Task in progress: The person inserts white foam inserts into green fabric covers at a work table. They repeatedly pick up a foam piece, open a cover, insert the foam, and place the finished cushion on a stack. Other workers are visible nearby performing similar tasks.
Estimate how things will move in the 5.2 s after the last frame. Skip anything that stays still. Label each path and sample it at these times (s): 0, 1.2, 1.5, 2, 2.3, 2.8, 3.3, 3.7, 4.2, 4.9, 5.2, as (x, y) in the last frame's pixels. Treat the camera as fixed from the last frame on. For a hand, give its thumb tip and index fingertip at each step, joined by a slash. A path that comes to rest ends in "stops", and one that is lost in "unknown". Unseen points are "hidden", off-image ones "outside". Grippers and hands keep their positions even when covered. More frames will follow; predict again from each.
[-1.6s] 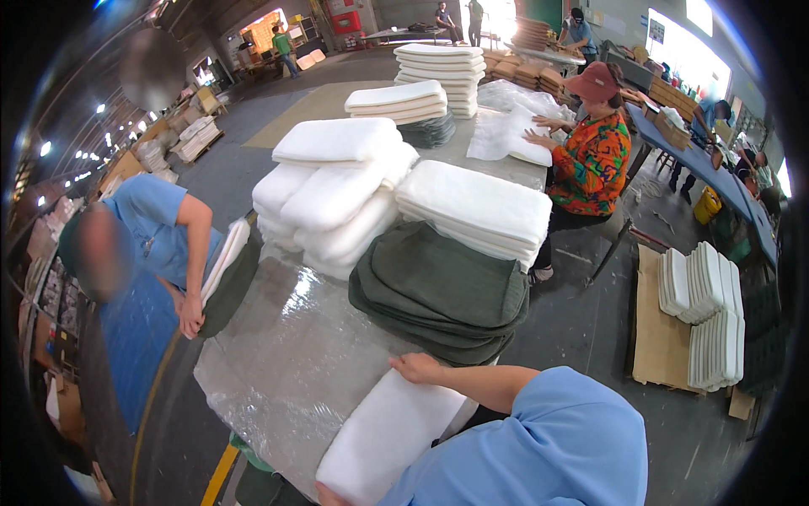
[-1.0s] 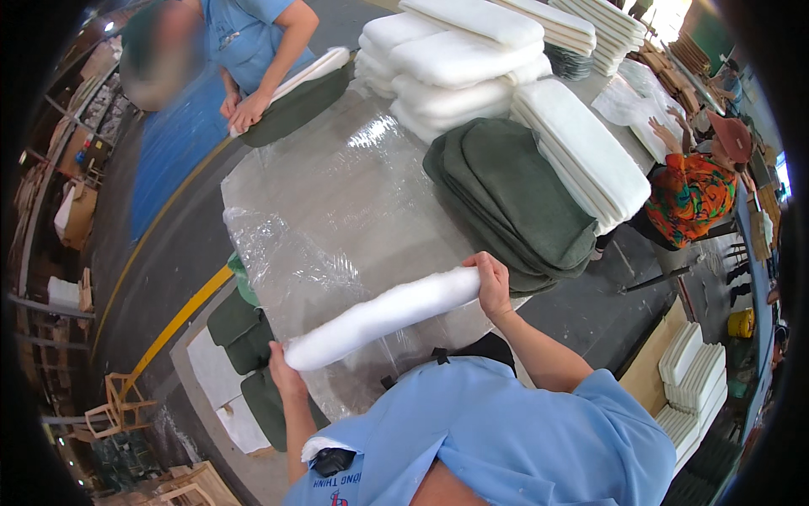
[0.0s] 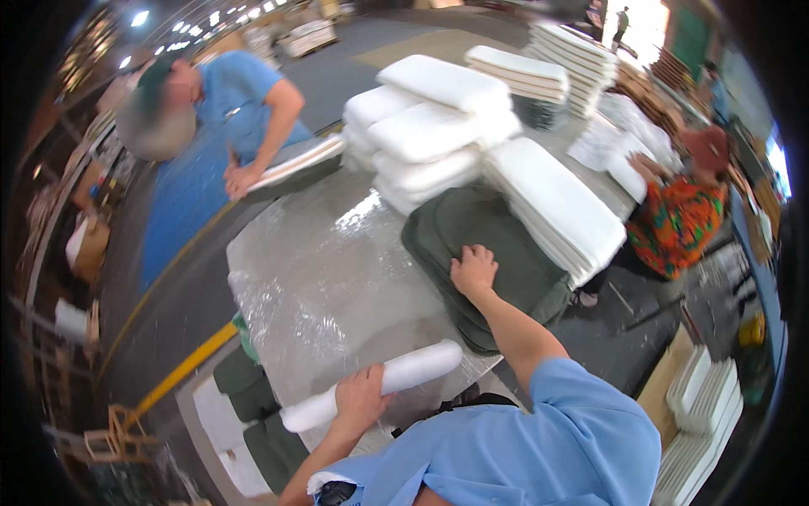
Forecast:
white foam insert: (379, 379) (326, 430) (319, 437) stops
green fabric cover: (485, 253) (428, 238) (385, 277) (366, 293) (374, 341) (388, 361) (385, 359) (373, 359) (372, 353) (319, 321) (360, 332)
left hand: (392, 392)/(381, 373) (387, 419)/(384, 399) (377, 394)/(376, 371) (282, 339)/(290, 317) (294, 374)/(305, 328) (323, 394)/(348, 372) (308, 372)/(322, 354) (298, 355)/(318, 347) (297, 379)/(326, 357) (243, 315)/(282, 292) (261, 326)/(303, 307)
right hand: (455, 261)/(465, 247) (455, 208)/(453, 197) (390, 255)/(388, 244) (390, 309)/(393, 284) (399, 308)/(401, 298) (399, 331)/(401, 318) (410, 337)/(408, 330) (398, 350)/(394, 344) (390, 315)/(389, 307) (294, 182)/(298, 183) (344, 177)/(351, 177)

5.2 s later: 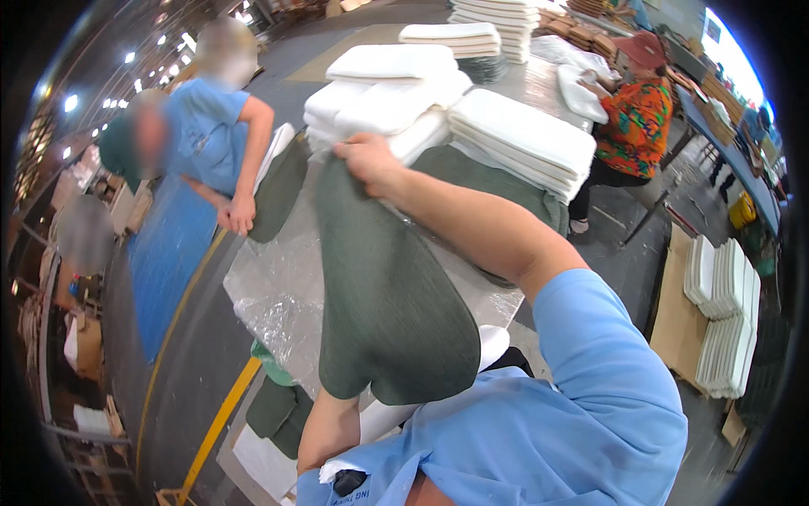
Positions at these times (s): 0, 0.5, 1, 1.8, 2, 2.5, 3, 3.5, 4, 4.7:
green fabric cover: (389, 301) (408, 316) (358, 268) (368, 288) (374, 300) (423, 282) (408, 368) (394, 370) (371, 387) (378, 391)
left hand: (292, 322)/(328, 290) (348, 391)/(384, 376) (314, 296)/(349, 269) (321, 335)/(309, 288) (322, 358)/(316, 310) (374, 364)/(369, 326) (359, 390)/(337, 360) (346, 417)/(326, 389) (346, 427)/(351, 404) (350, 441)/(350, 432)
right hand: (332, 152)/(337, 155) (346, 192)/(350, 197) (345, 133)/(334, 133) (388, 216)/(376, 208) (418, 239)/(405, 231) (485, 207)/(473, 185) (315, 313)/(320, 327) (346, 370)/(363, 377) (318, 405)/(331, 411) (337, 425)/(342, 426)

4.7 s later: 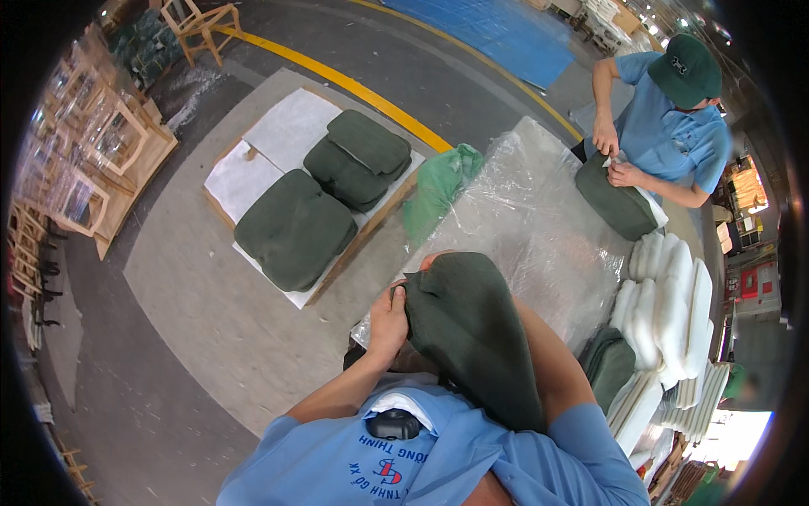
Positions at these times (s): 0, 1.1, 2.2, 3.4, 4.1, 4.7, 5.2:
green fabric cover: (473, 331) (469, 353) (425, 373) (418, 388) (434, 386) (427, 401) hidden
left hand: (399, 287)/(406, 282) (406, 307)/(413, 300) (426, 236)/(434, 233) (460, 400)/(460, 406) (472, 411)/(482, 413) (442, 410)/(445, 399) (447, 339)/(436, 343)
right hand: (428, 277)/(424, 282) (527, 432)/(537, 418) (448, 441)/(465, 434) (435, 421)/(433, 410) (441, 417)/(435, 415) (436, 414)/(429, 407) (428, 388)/(433, 388)

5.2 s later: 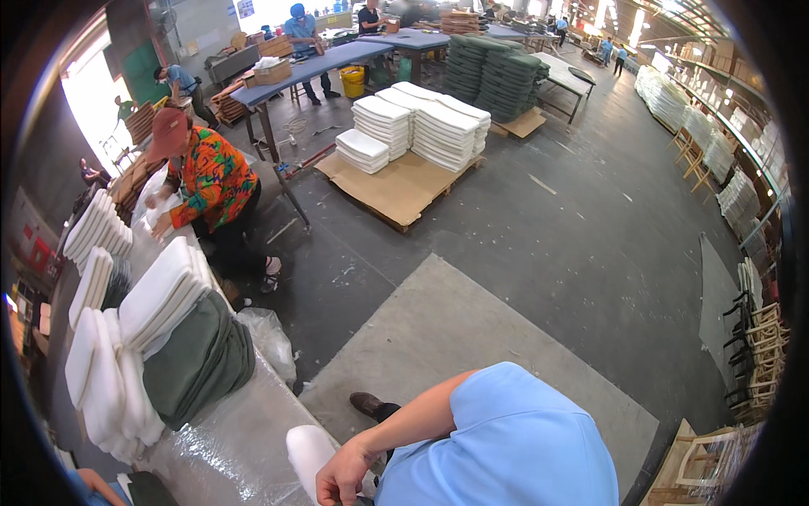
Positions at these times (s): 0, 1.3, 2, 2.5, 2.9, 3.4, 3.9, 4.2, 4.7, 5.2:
white foam insert: (313, 459) (313, 459) (313, 459) (313, 459) (313, 459) (313, 459) (313, 459) (313, 459) (319, 427) hidden
green fabric cover: hidden outside outside outside outside outside (301, 488) (295, 480) (335, 480) (366, 468)
left hand: outside (341, 494)/(333, 492) (330, 485)/(332, 484) (336, 479)/(334, 481) (339, 484)/(328, 491) (313, 460)/(302, 459) (296, 433)/(295, 437) (291, 423)/(299, 435) (314, 423)/(319, 439) (331, 405)/(336, 414)
right hand: outside (346, 484)/(348, 473) (350, 484)/(350, 478) (352, 480)/(350, 481) (343, 472)/(349, 480) (324, 462)/(326, 456) (301, 432)/(306, 433) (300, 425)/(307, 430) (325, 430)/(336, 432) (334, 405)/(332, 418)

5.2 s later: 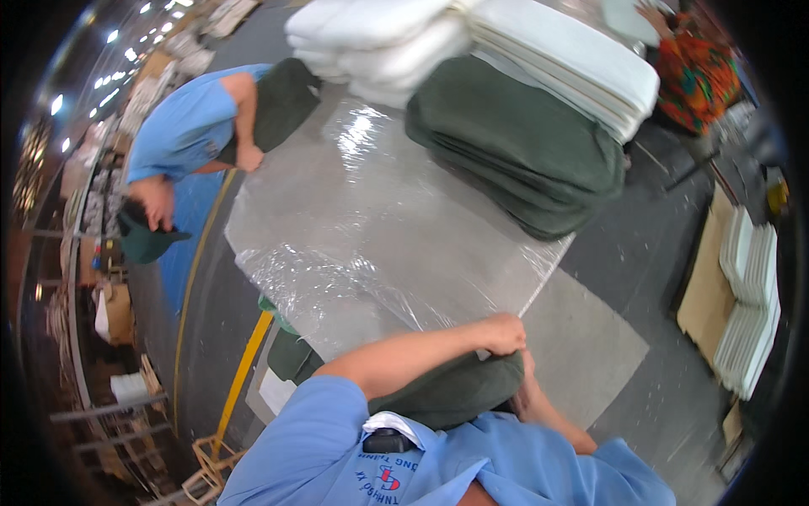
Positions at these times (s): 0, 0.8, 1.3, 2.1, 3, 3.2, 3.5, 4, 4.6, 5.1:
white foam insert: hidden hidden (500, 333) hidden (432, 319) (455, 325) (437, 330) (425, 343) (426, 340) (447, 329)
green fabric cover: (453, 390) (461, 389) (464, 389) (379, 407) (389, 402) (416, 394) (411, 395) (413, 405) (415, 410) (413, 402)
left hand: (525, 347)/(513, 347) (510, 340)/(501, 338) (451, 338)/(444, 339) (357, 410)/(362, 412) (379, 364)/(386, 355) (396, 368)/(395, 359) (416, 364)/(415, 357) (404, 371)/(400, 374) (411, 368)/(404, 365) (418, 357)/(423, 353)
right hand: (519, 335)/(503, 331) (514, 328)/(497, 331) (514, 326)/(493, 335) (418, 404)/(401, 378) (401, 454)/(408, 436) (469, 393)/(478, 387) (432, 340)/(439, 333) (428, 360)/(424, 351) (419, 350)/(422, 343) (451, 368)/(450, 352)

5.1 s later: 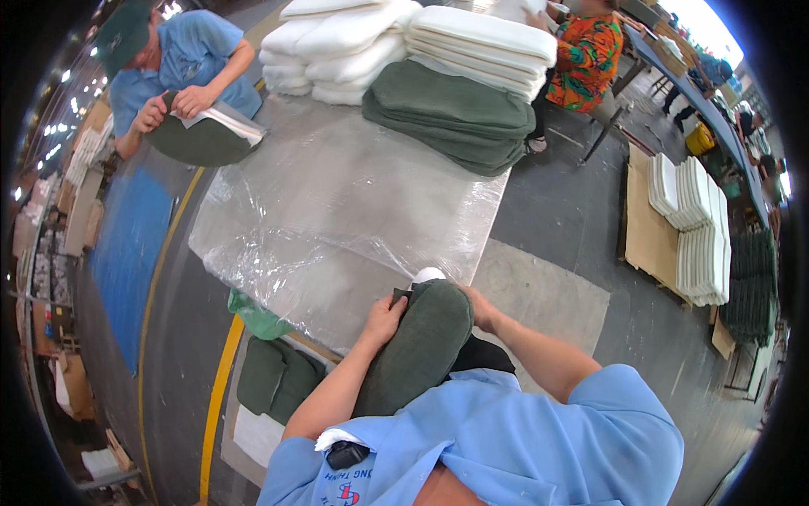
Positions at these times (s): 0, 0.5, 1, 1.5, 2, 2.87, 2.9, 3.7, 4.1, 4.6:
white foam insert: (427, 276) (460, 266) (484, 277) (490, 275) (485, 284) (476, 293) (475, 293) (482, 291) (486, 284) (487, 282)
green fabric cover: (415, 348) (420, 335) (453, 343) (475, 333) (460, 331) (444, 335) (443, 335) (446, 331) (447, 342) (450, 352)
left hand: (409, 296)/(412, 296) (427, 284)/(427, 287) (460, 294)/(456, 298) (473, 282)/(462, 290) (468, 271)/(461, 280) (473, 270)/(460, 279) (472, 270)/(460, 279) (477, 271)/(462, 278) (474, 279)/(467, 290) (481, 284)/(470, 286)
right hand: (444, 296)/(437, 286) (467, 285)/(459, 286) (509, 284)/(474, 290) (509, 281)/(481, 288) (479, 287)/(461, 296) (466, 309)/(452, 306) (465, 309)/(451, 306) (464, 305)/(456, 305) (495, 300)/(496, 297) (496, 287)/(493, 282)

